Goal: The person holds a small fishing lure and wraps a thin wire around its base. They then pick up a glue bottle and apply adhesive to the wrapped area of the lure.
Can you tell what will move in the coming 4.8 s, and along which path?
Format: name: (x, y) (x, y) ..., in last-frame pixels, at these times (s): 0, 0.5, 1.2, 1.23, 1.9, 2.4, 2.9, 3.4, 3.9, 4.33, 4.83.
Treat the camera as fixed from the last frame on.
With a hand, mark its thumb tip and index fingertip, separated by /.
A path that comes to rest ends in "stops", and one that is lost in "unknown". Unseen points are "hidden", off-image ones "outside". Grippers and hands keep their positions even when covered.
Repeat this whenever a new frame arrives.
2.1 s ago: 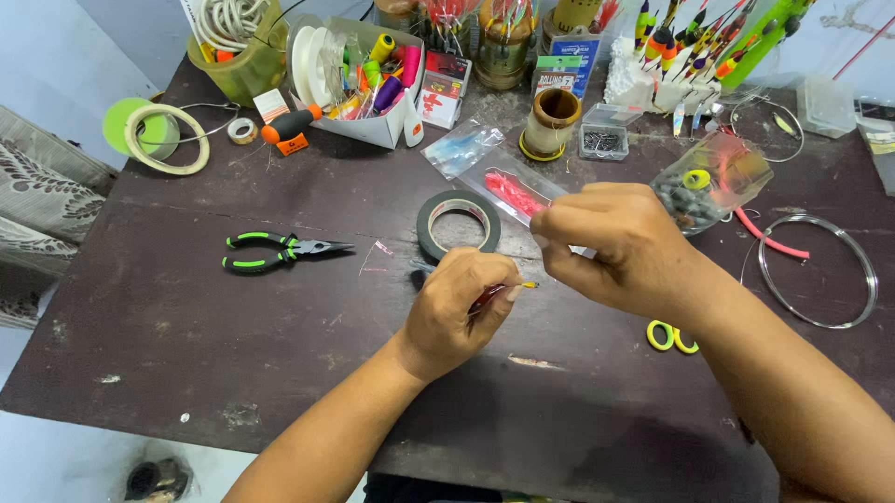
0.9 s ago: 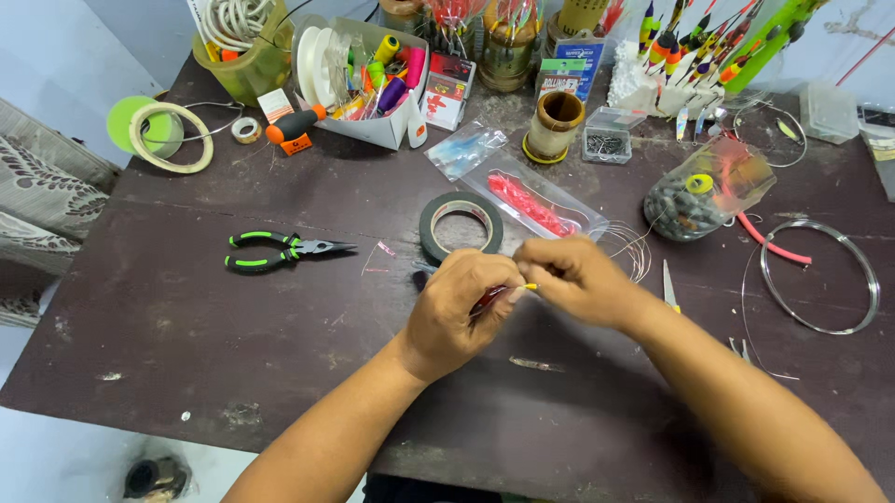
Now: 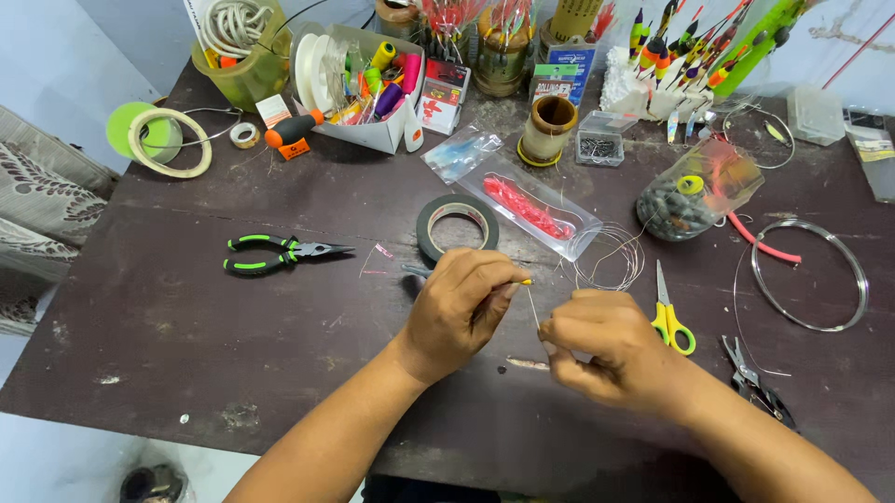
small yellow-headed fishing lure: (524, 282) (526, 281) (523, 277) (522, 277) (526, 279) (524, 280) (517, 274) (511, 246) (521, 250) (526, 254) (531, 255)
red and gray hand clamp: hidden hidden hidden hidden hidden hidden (481, 294) (487, 267) (497, 268) (496, 270) (493, 274)
thin wrapping wire: (534, 307) (545, 278) (521, 267) (523, 270) (535, 290) (530, 258) (526, 267) (514, 258) (522, 264) (524, 269) (528, 269)
left hand: (513, 286)/(525, 275) (516, 284)/(526, 276) (515, 282)/(524, 271) (514, 281)/(523, 270) (517, 281)/(526, 274) (517, 284)/(527, 276) (512, 281)/(517, 261) (505, 261)/(514, 231) (514, 270)/(521, 239) (524, 267)/(534, 237) (524, 260)/(539, 244)
right hand: (549, 340)/(555, 350) (555, 280)/(575, 298) (527, 263)/(525, 277) (528, 271)/(526, 284) (536, 302)/(566, 327) (533, 244)/(560, 264) (531, 261)/(532, 273) (523, 277)/(507, 270) (539, 279)/(519, 281) (536, 291)/(519, 288) (539, 290)/(519, 283)

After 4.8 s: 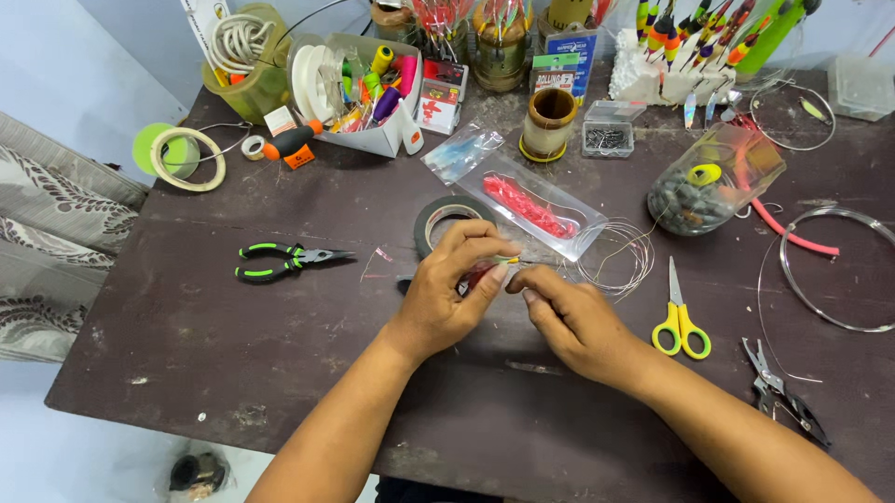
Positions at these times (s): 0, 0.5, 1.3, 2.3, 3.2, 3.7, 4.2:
small yellow-headed fishing lure: (509, 260) (503, 260) (481, 260) (484, 268) (485, 266) (487, 271) (489, 272)
red and gray hand clamp: (470, 281) (461, 283) (447, 282) (446, 291) (449, 290) stops
thin wrapping wire: (515, 272) (523, 262) hidden (501, 240) (498, 266) stops
left hand: (502, 266)/(517, 249) (495, 264)/(510, 253) (473, 265)/(485, 255) (479, 270)/(489, 260) (477, 268)/(490, 257) (483, 277)/(493, 264) (482, 278)/(495, 266)
right hand: (527, 294)/(507, 286) (537, 290)/(514, 280) outside (532, 225)/(495, 221) (515, 275)/(501, 276) (491, 303)/(488, 289) (513, 257)/(509, 289)

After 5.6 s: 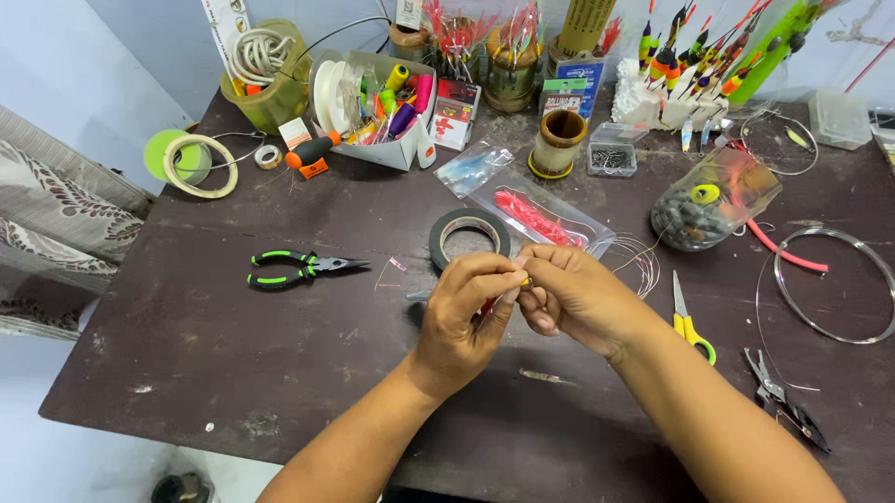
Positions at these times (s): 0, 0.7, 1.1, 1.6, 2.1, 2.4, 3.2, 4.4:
small yellow-headed fishing lure: (524, 281) (494, 263) (486, 258) (480, 253) (482, 254) (479, 250) (515, 279) (503, 267)
red and gray hand clamp: (484, 307) (475, 302) (473, 301) (471, 297) (472, 297) (471, 292) (493, 311) (469, 295)
thin wrapping wire: (529, 274) (528, 256) (496, 261) (508, 274) (521, 284) (519, 293) (547, 276) (511, 265)
left hand: (514, 287)/(527, 274) (484, 268)/(496, 257) (478, 263)/(489, 252) (476, 259)/(485, 249) (477, 260)/(485, 248) (471, 259)/(481, 248) (513, 283)/(524, 275) (496, 277)/(508, 265)
right hand: (514, 263)/(514, 279) (560, 240)/(551, 209) (515, 279)/(497, 266) (539, 297)/(525, 291) (566, 321)/(555, 313) (563, 340)/(558, 332) (586, 290)/(572, 276) (510, 278)/(502, 251)

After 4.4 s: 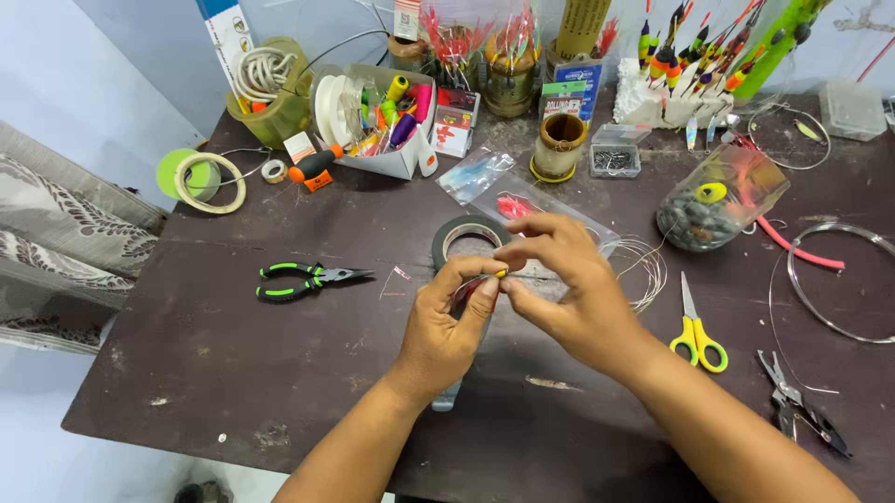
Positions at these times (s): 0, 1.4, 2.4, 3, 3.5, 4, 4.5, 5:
small yellow-headed fishing lure: (499, 274) (501, 273) (508, 281) (523, 292) (561, 331) (561, 337) (541, 326) (545, 331)
red and gray hand clamp: (466, 303) (467, 301) (473, 305) (485, 314) (521, 352) (512, 350) stops
thin wrapping wire: (508, 271) (509, 282) (520, 285) (544, 289) (559, 320) (568, 332) (559, 325) (552, 330)
left hand: (493, 284)/(504, 271) (497, 281)/(503, 263) (505, 283)/(513, 266) (516, 295)/(530, 285) (546, 344)/(562, 331) (549, 343)/(564, 334) (533, 337)/(544, 320) (535, 339)/(546, 323)
right hand: (507, 284)/(499, 258) (517, 295)/(512, 293) (524, 297)/(518, 286) (571, 292)/(568, 237) (589, 301)/(551, 296) (620, 301)/(594, 314) (582, 347)/(573, 328) (552, 361)/(545, 359)

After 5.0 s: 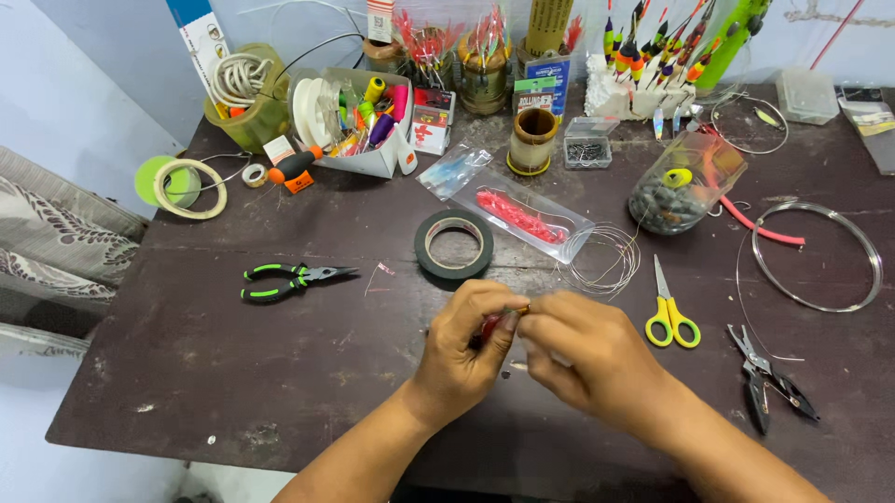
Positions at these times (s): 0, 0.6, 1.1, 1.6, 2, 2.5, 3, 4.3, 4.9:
small yellow-headed fishing lure: (522, 310) (523, 310) (526, 311) (523, 310) (485, 288) (475, 284) (467, 279) (453, 267) (478, 276)
red and gray hand clamp: (485, 330) (485, 331) (487, 332) (484, 333) (476, 331) (470, 328) (464, 324) (456, 315) (445, 306)
thin wrapping wire: (529, 309) (532, 300) (530, 300) (525, 299) (527, 272) (489, 281) (502, 282) (523, 283) (529, 282)
left hand: (512, 319)/(521, 302) (514, 321)/(524, 304) (515, 322)/(523, 304) (513, 320)/(521, 308) (480, 298)/(487, 289) (469, 289)/(480, 278) (462, 285)/(471, 275) (449, 275)/(458, 265) (468, 283)/(479, 271)
right hand: (529, 338)/(523, 337) (538, 280)/(549, 314) (523, 281)/(545, 308) (513, 285)/(528, 310) (570, 256)/(560, 250) (511, 295)/(493, 288) (540, 293)/(528, 290) (594, 305)/(582, 301) (596, 319)/(576, 291)

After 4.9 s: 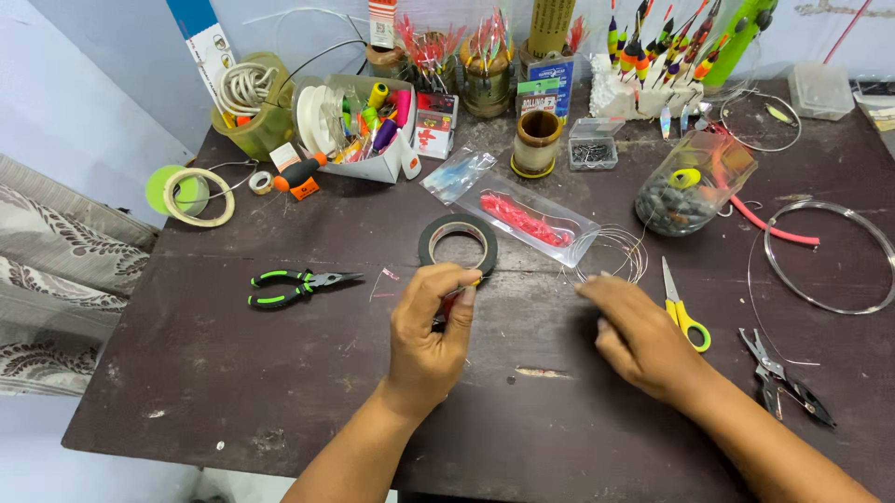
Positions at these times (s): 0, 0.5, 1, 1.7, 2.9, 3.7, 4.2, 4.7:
small yellow-headed fishing lure: (477, 281) (474, 279) (462, 281) (474, 283) (500, 301) (499, 299) (487, 309) (456, 311)
red and gray hand clamp: (445, 312) (442, 309) (460, 322) (463, 315) (469, 325) (474, 318) (474, 332) (458, 334)
thin wrapping wire: (531, 285) hidden hidden (492, 280) (499, 290) (516, 305) (511, 305) (478, 298)
left hand: (468, 289)/(479, 276) (467, 290)/(475, 278) (458, 289)/(466, 278) (469, 288)/(477, 276) (496, 303)/(496, 298) (504, 306)/(491, 272) (504, 352)/(487, 314) (490, 336)/(480, 296)
right hand: (600, 322)/(579, 293) (624, 264)/(663, 218) (589, 261)/(593, 218) (500, 291)/(490, 266) (510, 291)/(502, 285) (526, 321)/(513, 314) (529, 302)/(512, 298) (487, 288)/(487, 286)

